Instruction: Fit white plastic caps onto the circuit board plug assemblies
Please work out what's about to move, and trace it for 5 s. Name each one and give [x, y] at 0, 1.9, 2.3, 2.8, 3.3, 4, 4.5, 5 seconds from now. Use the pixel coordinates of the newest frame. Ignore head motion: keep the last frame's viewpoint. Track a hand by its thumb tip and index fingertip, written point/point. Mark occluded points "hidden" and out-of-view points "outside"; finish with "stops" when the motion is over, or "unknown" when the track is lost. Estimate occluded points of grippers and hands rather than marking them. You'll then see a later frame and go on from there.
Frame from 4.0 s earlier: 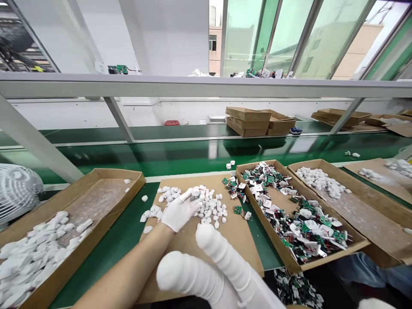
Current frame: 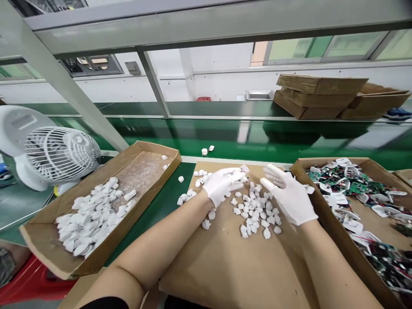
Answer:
green circuit board with white plug: [243, 172] [209, 151] [209, 151] [209, 151] [209, 151] [209, 151] [209, 151] hidden
green circuit board with white plug: hidden [245, 181] [244, 182] [249, 178] [250, 174] [245, 185] [247, 180] [244, 184]
left hand: [245, 178]/[244, 172] [235, 184]/[235, 170] [240, 184]/[242, 183] [254, 188]/[244, 176] [248, 171]/[246, 175] [241, 177]/[245, 175] [251, 182]/[253, 182] [244, 173]/[253, 184]
right hand: [263, 181]/[266, 166] [264, 174]/[257, 176] [268, 179]/[261, 174] [246, 187]/[248, 191] [247, 187]/[250, 190] [251, 183]/[248, 182] [253, 179]/[248, 192] [242, 188]/[241, 195]

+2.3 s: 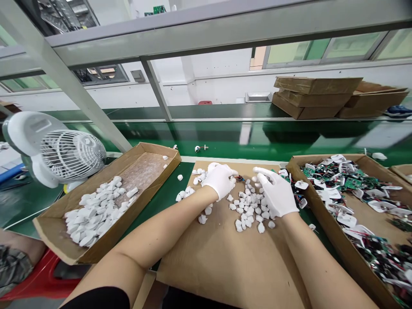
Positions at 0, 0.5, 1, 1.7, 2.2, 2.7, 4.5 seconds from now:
green circuit board with white plug: [239, 179] [241, 173] [242, 169] [238, 180] [239, 175] [236, 178] [230, 177]
left hand: [235, 181]/[237, 180] [246, 182]/[238, 172] [240, 166]/[238, 170] [234, 173]/[238, 171] [242, 176]/[246, 177] [236, 167]/[245, 178] [225, 179]/[232, 173]
right hand: [260, 174]/[254, 170] [238, 181]/[241, 186] [239, 181]/[243, 185] [243, 177]/[242, 178] [244, 173]/[240, 186] [233, 181]/[233, 189] [257, 170]/[249, 172]

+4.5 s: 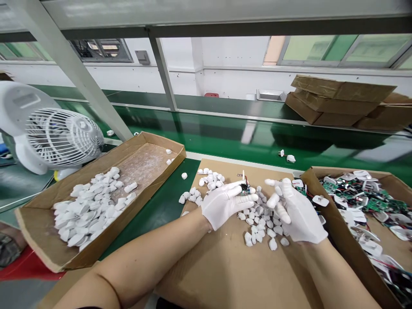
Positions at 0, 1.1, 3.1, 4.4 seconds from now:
green circuit board with white plug: [245, 185] [253, 200] [251, 197] [248, 184]
left hand: [240, 187]/[246, 180] [259, 199]/[260, 200] [252, 192]/[260, 199] [252, 191]/[250, 194]
right hand: [279, 181]/[265, 180] [258, 195]/[254, 189] unknown

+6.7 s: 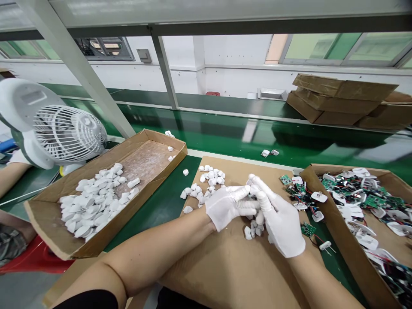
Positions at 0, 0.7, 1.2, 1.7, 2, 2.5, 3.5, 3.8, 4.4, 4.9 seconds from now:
green circuit board with white plug: [252, 189] [254, 182] [255, 188] [246, 176] [253, 157] [257, 146] [239, 147] stops
small white plastic cap: hidden hidden [254, 195] [248, 170] [246, 162] [242, 159] [233, 151] stops
left hand: [254, 187]/[262, 194] [247, 185]/[254, 186] [253, 191]/[252, 198] [251, 185]/[247, 179] [256, 162]/[251, 164] [255, 154]/[250, 156] [257, 188]/[260, 182] [249, 180]/[249, 175] [252, 192]/[256, 179] [226, 200]/[229, 197]
right hand: [255, 192]/[253, 180] [256, 196]/[257, 177] [248, 199]/[249, 180] [254, 193]/[260, 174] [264, 189]/[256, 181] [264, 188]/[263, 186] [264, 186]/[255, 179] [271, 184]/[261, 177] unknown

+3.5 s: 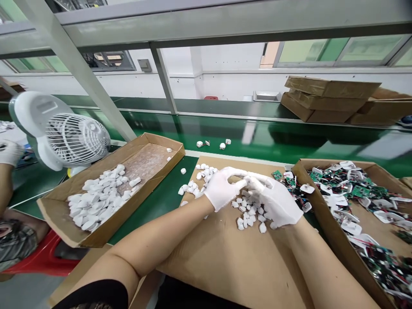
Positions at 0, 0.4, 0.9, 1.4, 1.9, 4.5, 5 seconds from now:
left hand: [246, 181]/[249, 176] [239, 174]/[240, 170] [242, 185]/[246, 173] [220, 194]/[223, 192] [239, 176]/[238, 176] unknown

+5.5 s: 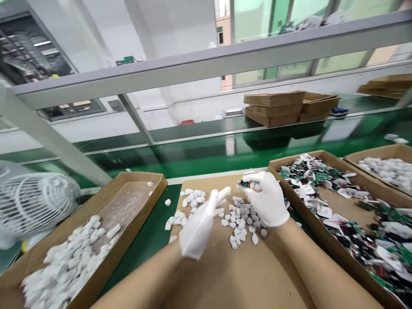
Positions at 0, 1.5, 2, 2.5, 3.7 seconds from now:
green circuit board with white plug: [247, 183] [215, 196] [217, 195] [212, 196] [224, 207]
right hand: [245, 184]/[243, 180] [238, 181]/[233, 187] [234, 189]/[230, 184] [225, 194]/[228, 187] [222, 201]/[228, 202]

